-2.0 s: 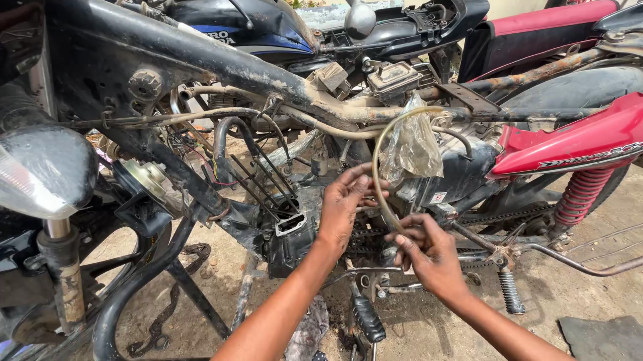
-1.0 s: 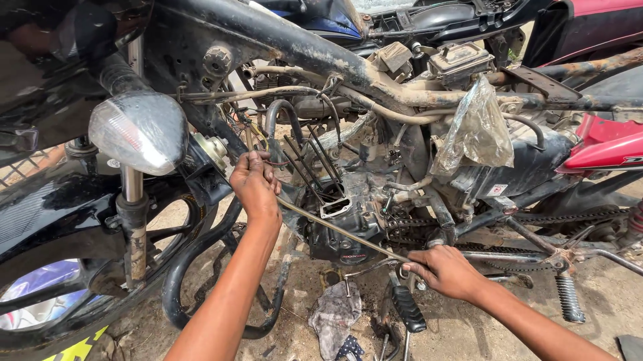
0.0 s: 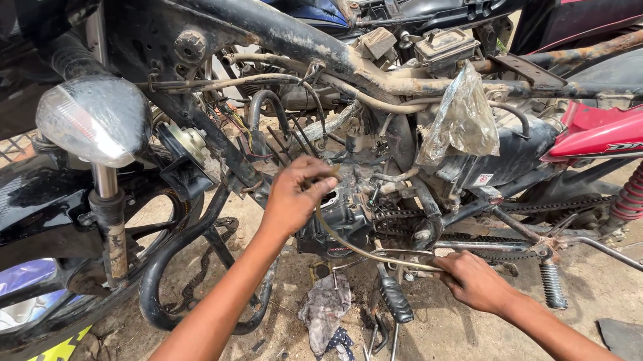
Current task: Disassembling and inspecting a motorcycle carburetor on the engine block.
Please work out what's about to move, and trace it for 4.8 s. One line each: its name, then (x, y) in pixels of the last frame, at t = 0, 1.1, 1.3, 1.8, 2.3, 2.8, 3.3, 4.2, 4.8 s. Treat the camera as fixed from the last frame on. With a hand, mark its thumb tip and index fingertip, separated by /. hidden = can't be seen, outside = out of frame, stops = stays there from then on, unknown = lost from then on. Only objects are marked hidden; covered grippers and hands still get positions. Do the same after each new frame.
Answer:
yellowish fuel hose: (357, 251) (487, 314) (529, 310) (385, 322) stops
metal carburetor: hidden hidden hidden hidden hidden (296, 114) (309, 113) (278, 87) (278, 82)
crumpled clear plastic wrap: (332, 122) (332, 122) (332, 122) (332, 122) (329, 122) (315, 99) (318, 103) hidden hidden
left hand: (331, 177)/(333, 170) (390, 245)/(383, 218) (372, 238)/(362, 218) (320, 201)/(304, 180) (284, 136)/(282, 116) (283, 141)/(262, 107) (296, 124)/(290, 117) (298, 96)/(295, 92) (307, 90)/(306, 80)
right hand: (435, 273)/(438, 267) (397, 225)/(382, 236) (411, 246)/(417, 243) (366, 197)/(366, 188) (325, 134)/(333, 139) (329, 99)/(323, 106) (331, 112)/(326, 118) (315, 28)/(306, 18) (307, 28)/(317, 40)

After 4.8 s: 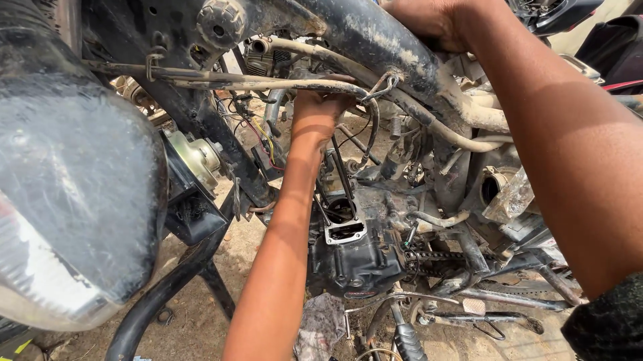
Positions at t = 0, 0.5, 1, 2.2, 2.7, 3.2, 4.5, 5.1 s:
metal carburetor: (316, 80) (315, 82) (324, 83) (334, 102) (342, 104) (373, 129) (432, 337) (474, 333)
crumpled clear plastic wrap: hidden hidden (639, 154) (623, 144) stops
left hand: (352, 97)/(354, 83) (348, 111)/(342, 97) (321, 97)/(324, 95) (307, 98)/(306, 100) (325, 89)/(285, 88) (361, 144)/(347, 134) (397, 327)/(403, 293) (477, 356)/outside

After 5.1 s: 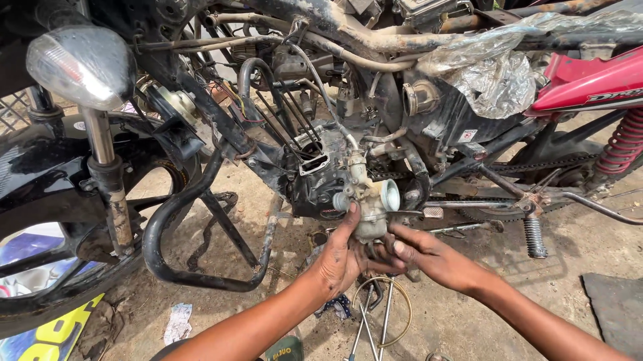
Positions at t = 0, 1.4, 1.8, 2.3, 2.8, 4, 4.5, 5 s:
metal carburetor: (368, 204) (376, 194) (414, 128) (371, 99) (343, 175) (323, 201) (328, 202) (330, 202)
left hand: (349, 202)/(391, 222) (354, 218)/(354, 188) (297, 174)/(302, 166) (291, 178)/(296, 175) (298, 173)/(326, 170) (306, 174)/(316, 168) (314, 159)/(320, 148) (332, 167)/(321, 127)
right hand: (399, 245)/(388, 228) (367, 215)/(389, 197) (436, 152)/(419, 96) (405, 105)/(356, 85) (371, 190)/(328, 183) (373, 249)/(366, 225) (315, 205)/(337, 181) (318, 208)/(334, 183)

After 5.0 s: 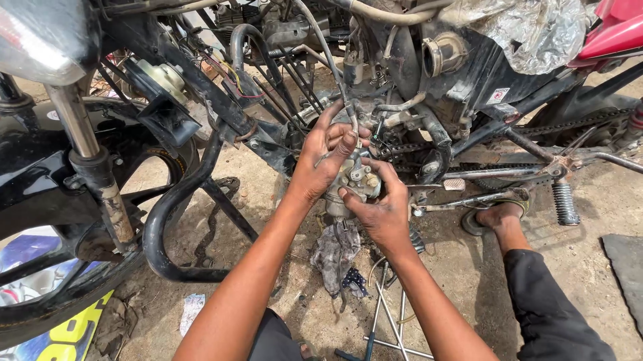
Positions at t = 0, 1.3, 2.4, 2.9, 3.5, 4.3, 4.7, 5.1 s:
metal carburetor: (355, 186) (348, 184) (342, 175) (364, 177) (359, 170) (359, 176) stops
green screwdriver handle: hidden hidden (397, 356) hidden hidden (522, 243) (507, 276) (490, 312)
long steel screwdriver shaft: hidden hidden hidden hidden hidden (498, 273) (469, 291) (390, 250)
left hand: (358, 146)/(338, 100) (352, 158)/(352, 146) (350, 147)/(351, 151) (359, 133)/(362, 142) (351, 139)/(338, 137) (490, 280)/(490, 282) (463, 302)/(464, 297) (346, 243)/(359, 245)
right hand: (341, 193)/(357, 163) (347, 203)/(355, 166) (396, 346)/(401, 342) unknown

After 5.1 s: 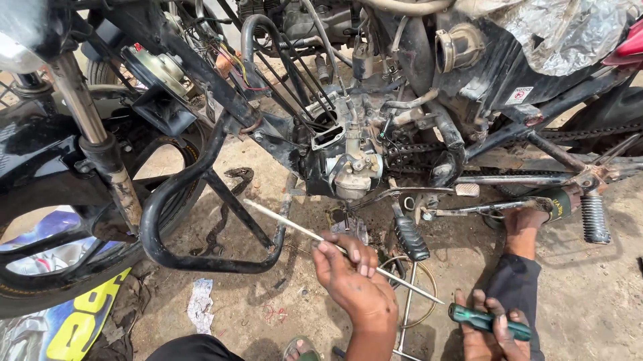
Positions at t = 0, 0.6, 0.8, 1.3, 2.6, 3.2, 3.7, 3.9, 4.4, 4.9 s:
metal carburetor: (356, 170) (356, 170) (356, 170) (356, 170) (356, 170) (341, 171) (344, 180) (355, 179) (339, 180) (351, 177)
green screwdriver handle: (489, 322) (478, 316) (495, 327) (533, 354) (401, 310) (378, 322) stops
long steel screwdriver shaft: (344, 251) (320, 270) (327, 279) (359, 300) (371, 275) (388, 311) (404, 346) stops
left hand: (329, 237)/(342, 240) (292, 255)/(308, 257) (296, 258)/(311, 256) (318, 264)/(333, 265) (371, 288)/(375, 295) (346, 137)/(358, 130) (350, 141)/(358, 136) (359, 135)/(365, 130) (366, 86)/(351, 117) (370, 82)/(367, 113)
right hand: (501, 319)/(513, 322) (494, 311)/(506, 315) (512, 323)/(521, 333) (543, 346)/(561, 360) (389, 311)/(394, 299) (367, 224)/(368, 198) (352, 194)/(343, 169) (349, 194)/(354, 162) (353, 195)/(322, 177) (332, 181)/(359, 148)

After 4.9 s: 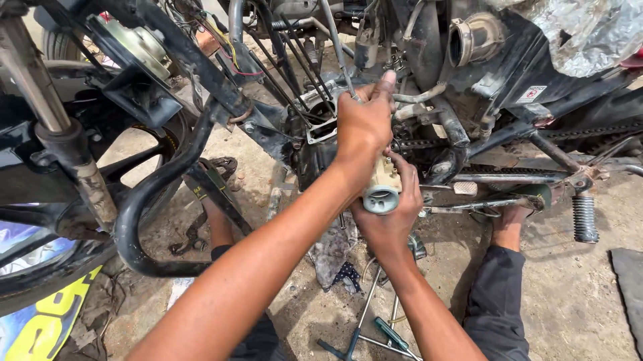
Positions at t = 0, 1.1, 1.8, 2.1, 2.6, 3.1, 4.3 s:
metal carburetor: (382, 188) (369, 186) (376, 185) (357, 211) (366, 190) (380, 193) (394, 193)
left hand: (401, 76)/(395, 112) (376, 151)/(373, 130) (371, 147)/(348, 133) (348, 159)/(369, 135) (372, 158)/(363, 142) (380, 168)/(381, 136) (391, 164)/(382, 140)
right hand: (352, 187)/(387, 152) (352, 199)/(383, 159) (363, 205)/(399, 162) (370, 242)/(377, 184) (344, 212)/(390, 162) (360, 213)/(412, 167) (374, 211)/(427, 170)

